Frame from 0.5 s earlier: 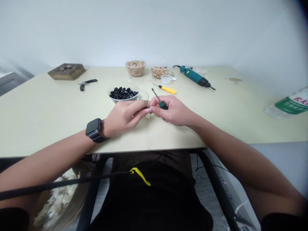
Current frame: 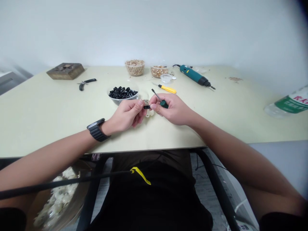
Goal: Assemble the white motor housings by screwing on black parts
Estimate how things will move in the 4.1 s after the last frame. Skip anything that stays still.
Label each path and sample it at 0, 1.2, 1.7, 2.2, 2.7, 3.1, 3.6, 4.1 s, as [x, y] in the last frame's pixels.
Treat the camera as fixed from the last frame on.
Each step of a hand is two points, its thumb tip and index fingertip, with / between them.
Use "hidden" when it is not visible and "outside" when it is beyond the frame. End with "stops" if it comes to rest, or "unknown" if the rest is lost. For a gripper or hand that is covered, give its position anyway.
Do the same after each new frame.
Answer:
green-handled screwdriver: [161, 101] [164, 97] [161, 91] [157, 95] [158, 95] [158, 96] [158, 98] [158, 101]
small black plastic part: [147, 107] [147, 103] [143, 100] [141, 96] [139, 94] [139, 95] [139, 98] [139, 101]
left hand: [148, 100]/[143, 115] [154, 108]/[146, 106] [150, 103]/[144, 102] [147, 98]/[141, 99] [146, 96]/[139, 97] [146, 97]/[139, 98] [144, 102]/[138, 100] [147, 104]/[137, 105]
right hand: [145, 109]/[153, 109] [148, 101]/[158, 107] [155, 97]/[156, 99] [156, 100]/[156, 101] [158, 97]/[154, 98] [158, 97]/[154, 99] [158, 100]/[155, 101] [155, 105]/[156, 104]

